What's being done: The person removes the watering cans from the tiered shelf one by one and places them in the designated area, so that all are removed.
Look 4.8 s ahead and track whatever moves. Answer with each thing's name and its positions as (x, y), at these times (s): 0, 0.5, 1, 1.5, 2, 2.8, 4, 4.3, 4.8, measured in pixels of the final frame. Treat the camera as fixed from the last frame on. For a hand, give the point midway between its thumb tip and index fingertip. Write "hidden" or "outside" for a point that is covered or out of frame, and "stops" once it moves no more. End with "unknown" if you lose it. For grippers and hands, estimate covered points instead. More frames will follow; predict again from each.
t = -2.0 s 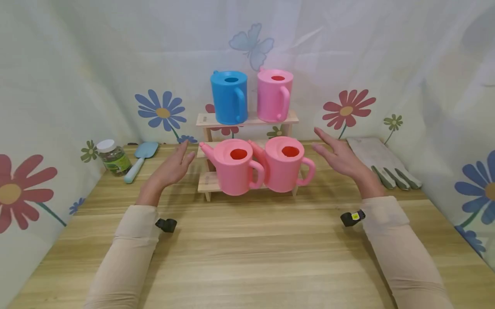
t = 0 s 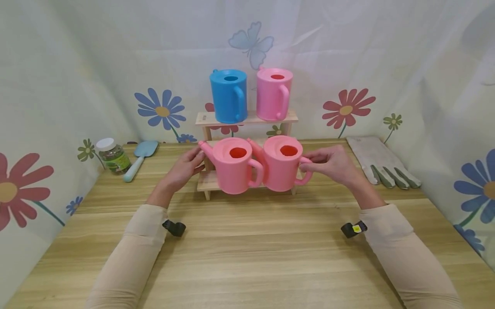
coral pink watering can: (282, 164) (282, 164) (291, 162) (321, 143) (337, 138) (314, 151) (307, 143) stops
right hand: (294, 163) (295, 160) (306, 153) (338, 134) (348, 131) (316, 145) (303, 143) (301, 143) (310, 138)

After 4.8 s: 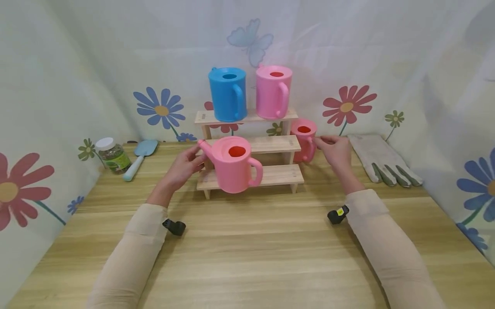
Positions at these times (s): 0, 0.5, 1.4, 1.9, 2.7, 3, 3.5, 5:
coral pink watering can: (233, 165) (233, 165) (232, 165) (236, 167) (239, 159) (259, 139) (316, 102) (331, 137)
right hand: (310, 137) (286, 134) (245, 165) (249, 160) (255, 153) (277, 135) (337, 103) (334, 133)

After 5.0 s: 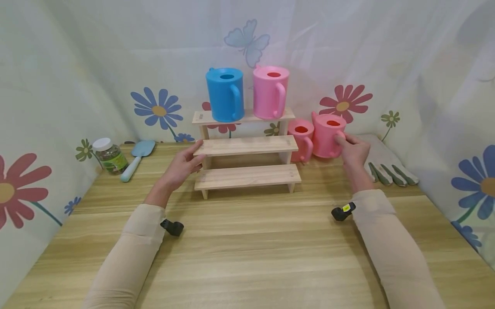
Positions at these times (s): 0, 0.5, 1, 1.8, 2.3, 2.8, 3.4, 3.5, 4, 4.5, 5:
light pink watering can: (270, 93) (270, 93) (270, 93) (270, 93) (270, 93) (270, 92) (271, 94) (272, 94) (281, 93) (305, 106) (327, 120)
right hand: (331, 133) (327, 136) (328, 136) (303, 127) (286, 102) (271, 89) (278, 87) (278, 87) (288, 89) (314, 106) (331, 129)

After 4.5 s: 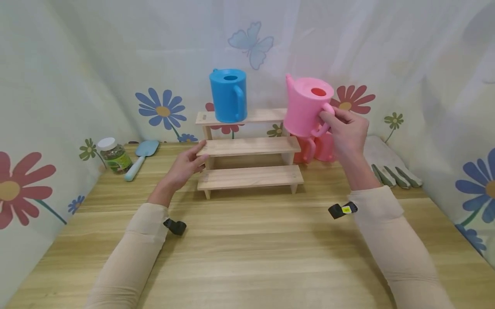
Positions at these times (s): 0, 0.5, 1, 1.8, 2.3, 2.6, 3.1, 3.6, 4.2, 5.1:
light pink watering can: (308, 107) (329, 121) (329, 140) (325, 165) (320, 168) (319, 166) (320, 166) (319, 166) (318, 166) (324, 164)
right hand: (316, 107) (334, 130) (341, 148) (337, 174) (328, 178) (324, 174) (325, 171) (324, 173) (324, 172) (304, 149)

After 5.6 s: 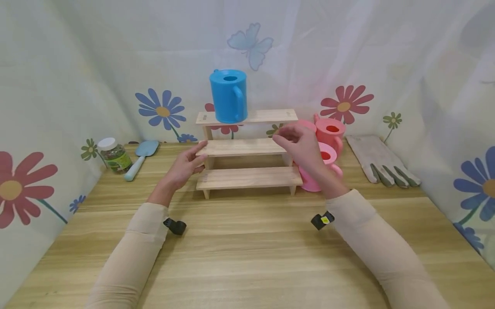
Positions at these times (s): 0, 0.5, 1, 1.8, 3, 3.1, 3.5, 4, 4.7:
blue watering can: (230, 96) (230, 96) (229, 96) (233, 99) (290, 105) (300, 107) (329, 114) (355, 120) (370, 137)
right hand: (271, 136) (240, 103) (231, 95) (240, 92) (305, 103) (314, 104) (343, 115) (367, 124) (380, 150)

